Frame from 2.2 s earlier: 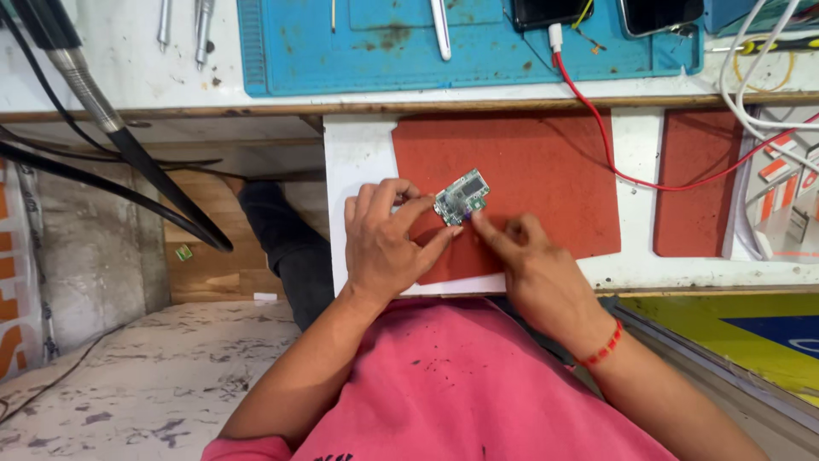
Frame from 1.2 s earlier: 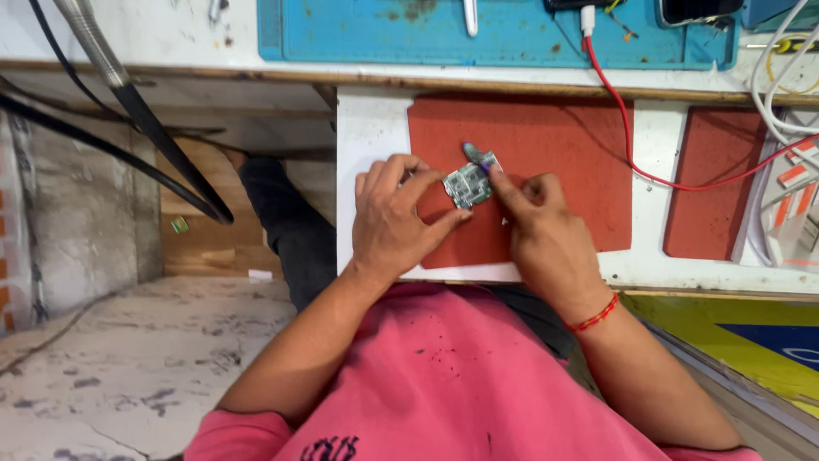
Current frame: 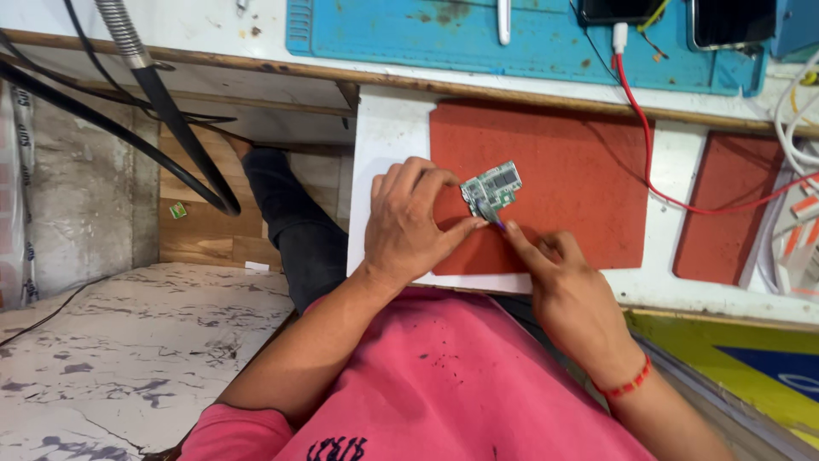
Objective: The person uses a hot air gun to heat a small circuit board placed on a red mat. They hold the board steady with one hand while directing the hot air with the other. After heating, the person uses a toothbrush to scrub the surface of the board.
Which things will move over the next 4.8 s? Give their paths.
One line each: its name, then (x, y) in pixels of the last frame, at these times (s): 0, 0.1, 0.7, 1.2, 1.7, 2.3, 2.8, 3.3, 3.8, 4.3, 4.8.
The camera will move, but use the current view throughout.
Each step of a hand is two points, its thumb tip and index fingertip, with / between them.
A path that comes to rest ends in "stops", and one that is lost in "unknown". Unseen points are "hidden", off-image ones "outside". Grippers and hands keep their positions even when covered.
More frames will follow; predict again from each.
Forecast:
purple toothbrush: (499, 224) (495, 209) (495, 209) (494, 205) (512, 190) (491, 210) (516, 192) (500, 211) (495, 208) (499, 197) (497, 212)
left hand: (480, 224)/(455, 186) (479, 228)/(455, 188) (475, 227)/(461, 189) (479, 222)/(461, 193) (477, 225)/(461, 188) (474, 215)/(462, 187) (478, 215)/(458, 196) (480, 212)/(463, 191) (479, 218)/(459, 187) (475, 218)/(457, 185) (474, 219)/(460, 166)
right hand: (541, 269)/(508, 220) (529, 256)/(500, 204) (533, 255)/(497, 209) (531, 254)/(496, 205) (543, 236)/(521, 188) (531, 256)/(492, 202) (552, 237)/(528, 194) (540, 256)/(507, 208) (529, 255)/(497, 207) (532, 235)/(507, 190) (536, 258)/(502, 206)

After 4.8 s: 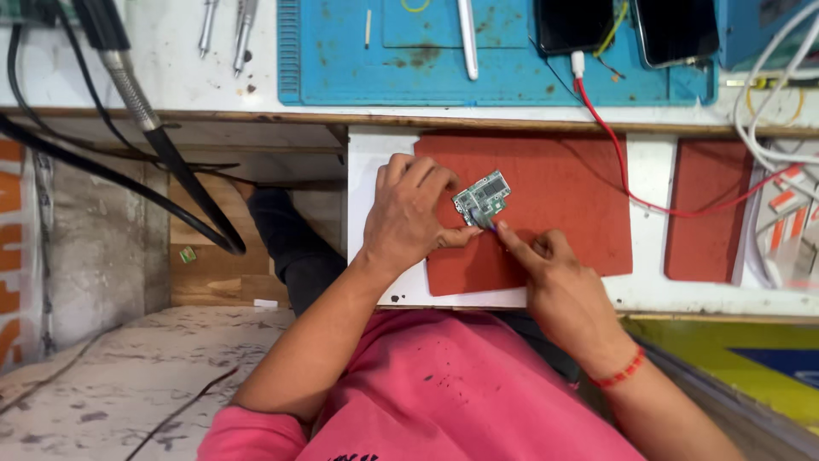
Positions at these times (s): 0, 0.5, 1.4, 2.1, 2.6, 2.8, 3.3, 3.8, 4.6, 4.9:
purple toothbrush: (494, 228) (501, 204) (510, 204) (491, 212) (508, 194) (509, 196) (506, 205) (485, 211) (502, 206) (493, 201)
right hand: (536, 269)/(498, 221) (538, 249)/(505, 198) (539, 246)/(512, 201) (529, 255)/(495, 211) (540, 234)/(515, 190) (538, 233)/(515, 192) (541, 248)/(512, 201) (520, 250)/(491, 210) (534, 243)/(508, 198) (525, 243)/(499, 197)

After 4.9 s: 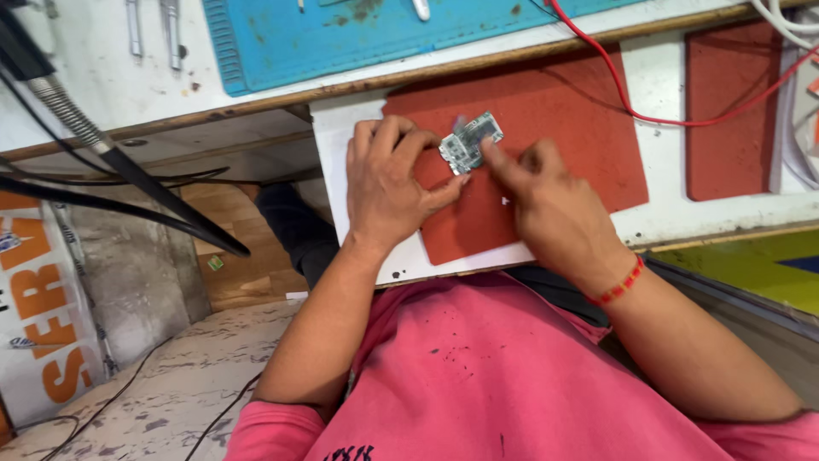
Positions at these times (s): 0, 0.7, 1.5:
purple toothbrush: (481, 151) (499, 136) (474, 162)
right hand: (524, 189)/(486, 146) (537, 175)/(500, 136) (531, 201)/(477, 162)

